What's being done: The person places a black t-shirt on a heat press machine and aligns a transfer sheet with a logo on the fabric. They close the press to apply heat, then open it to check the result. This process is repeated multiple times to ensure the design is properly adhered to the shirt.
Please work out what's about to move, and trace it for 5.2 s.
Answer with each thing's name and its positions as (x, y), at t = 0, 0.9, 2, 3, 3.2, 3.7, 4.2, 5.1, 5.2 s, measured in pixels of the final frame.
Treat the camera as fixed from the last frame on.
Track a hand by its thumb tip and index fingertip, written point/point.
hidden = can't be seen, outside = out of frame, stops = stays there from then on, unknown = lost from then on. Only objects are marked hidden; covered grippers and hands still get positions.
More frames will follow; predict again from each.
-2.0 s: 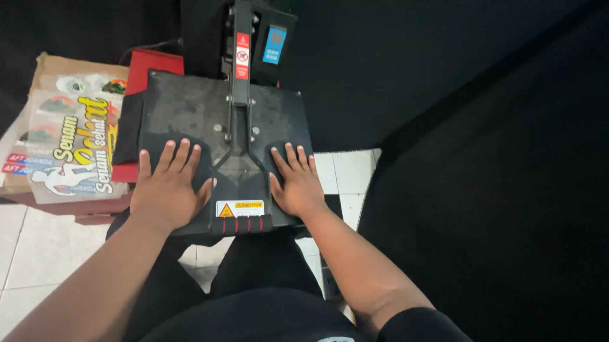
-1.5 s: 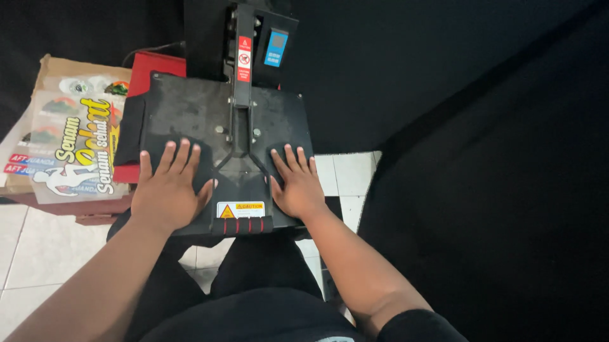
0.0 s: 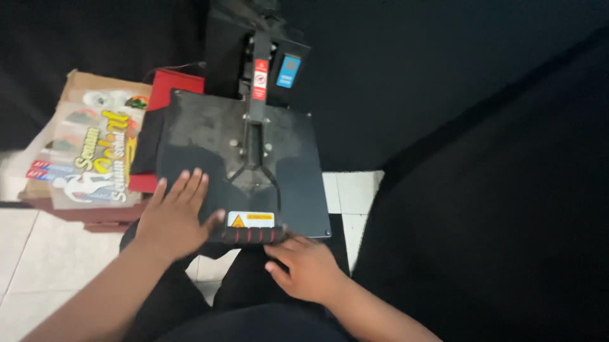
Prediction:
black heat press lid with handle: (245, 163) (240, 162) (242, 164) (241, 166) (241, 166) (242, 165) (241, 164) (253, 146) (251, 142)
left hand: (222, 212)/(204, 176) (223, 195)/(205, 163) (282, 244)/(255, 233) (273, 244)/(261, 231) (287, 241)/(271, 227) (155, 232)/(165, 211) (150, 228)/(164, 211) (131, 146)/(159, 145) (130, 125)/(158, 130)
right hand: (269, 266)/(266, 249) (220, 251)/(228, 219) (278, 190)/(287, 163) (325, 229)/(321, 228) (328, 230)/(317, 210) (330, 229)/(321, 223) (329, 227)/(324, 224) (378, 158)/(356, 152) (381, 142)/(357, 142)

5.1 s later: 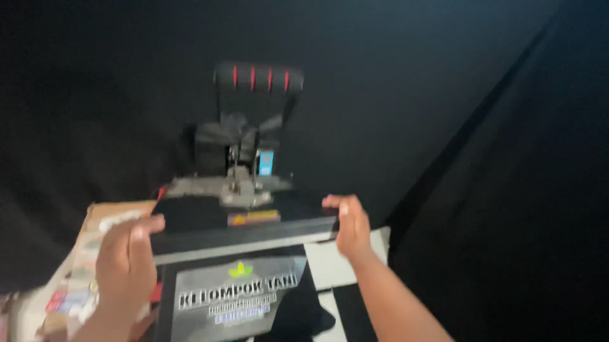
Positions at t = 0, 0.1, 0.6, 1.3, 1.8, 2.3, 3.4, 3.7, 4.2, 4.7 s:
black heat press lid with handle: (244, 211) (241, 206) (239, 178) stops
left hand: (136, 228)/(159, 224) (135, 212)/(158, 212) (197, 270)/(186, 249) (209, 282)/(204, 260) (208, 281)/(205, 260) (214, 237)/(201, 221) (210, 235)/(198, 218) stops
right hand: (345, 205)/(328, 203) (344, 191)/(327, 194) (294, 241)/(297, 231) (270, 258)/(272, 242) stops

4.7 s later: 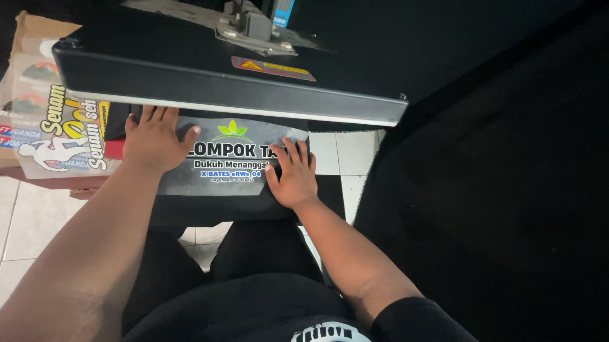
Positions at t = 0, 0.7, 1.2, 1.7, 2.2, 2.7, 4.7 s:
left hand: (194, 130)/(175, 104) (180, 154)/(169, 119) (174, 184)/(161, 148) (173, 183)/(155, 147) (172, 181)/(154, 146) (171, 174)/(154, 141) (108, 181)/(122, 189)
right hand: (268, 166)/(272, 147) (268, 167)/(271, 147) (269, 167)/(271, 146) (269, 166)/(274, 146) (269, 165)/(274, 145) (268, 165)/(275, 141) (317, 182)/(302, 183)

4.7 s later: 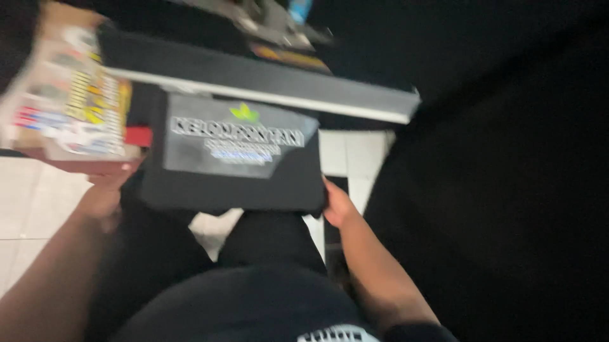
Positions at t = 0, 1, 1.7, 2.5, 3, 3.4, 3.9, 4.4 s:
black heat press lid with handle: (259, 51) (259, 51) (259, 51) (259, 51) (259, 56) (248, 86) (235, 115) (234, 114)
black t-shirt with logo transfer sheet: (236, 154) (225, 155) (234, 158) (130, 86) stops
left hand: (122, 166)/(134, 176) (96, 188)/(99, 146) (167, 193)/(149, 162) (63, 101)/(48, 124) (155, 14)/(93, 21) (152, 83)/(98, 115) (155, 160)/(120, 147) (157, 162)/(122, 147)
right hand: (322, 176)/(308, 178) (334, 167)/(337, 165) (293, 191)/(304, 165) (406, 128)/(398, 129) (389, 98)/(386, 104) (365, 120)/(367, 137) (325, 172)/(333, 173) (320, 172)/(329, 166)

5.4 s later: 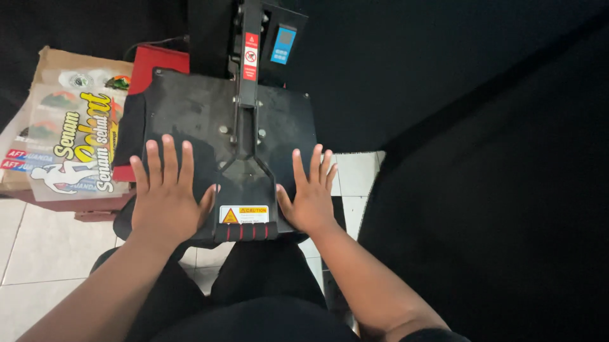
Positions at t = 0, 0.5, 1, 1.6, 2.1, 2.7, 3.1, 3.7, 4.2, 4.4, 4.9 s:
left hand: (215, 185)/(184, 144) (219, 188)/(194, 144) (218, 190)/(205, 154) (217, 187)/(200, 144) (218, 190)/(208, 155) (217, 188)/(202, 145) (217, 188)/(208, 155) (219, 185)/(202, 145) (216, 191)/(208, 156) stops
right hand: (278, 188)/(296, 151) (278, 188)/(298, 151) (274, 186)/(278, 157) (278, 188)/(290, 150) (274, 188)/(276, 160) (279, 188)/(289, 151) (275, 188)/(277, 160) (278, 188)/(286, 152) (275, 189)/(276, 161) (279, 201)/(287, 172) (276, 185)/(284, 158)

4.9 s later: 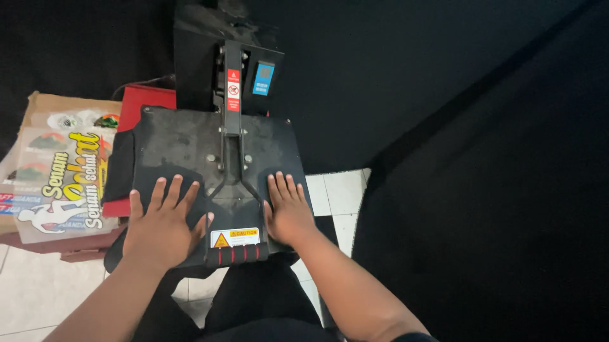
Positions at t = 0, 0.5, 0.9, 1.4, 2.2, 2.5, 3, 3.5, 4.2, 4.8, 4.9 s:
black t-shirt with logo transfer sheet: (119, 165) (119, 165) (119, 165) (119, 165) (119, 165) (119, 165) (119, 165) (119, 165) (124, 168) (123, 179) (120, 170)
left hand: (204, 214)/(195, 184) (208, 216)/(195, 185) (206, 215)/(195, 183) (207, 215)/(197, 185) (210, 214)/(197, 185) (210, 213)/(197, 184) (206, 219)/(182, 183) (196, 218)/(178, 188) (130, 221)/(124, 194) (113, 203)/(108, 177) (111, 201)/(107, 175)
right hand: (265, 205)/(271, 179) (271, 237)/(279, 208) (264, 204)/(273, 179) (271, 233)/(278, 203) (266, 202)/(273, 177) (274, 233)/(278, 204) (270, 209)/(270, 183) (268, 222)/(273, 195) (260, 213)/(267, 185) stops

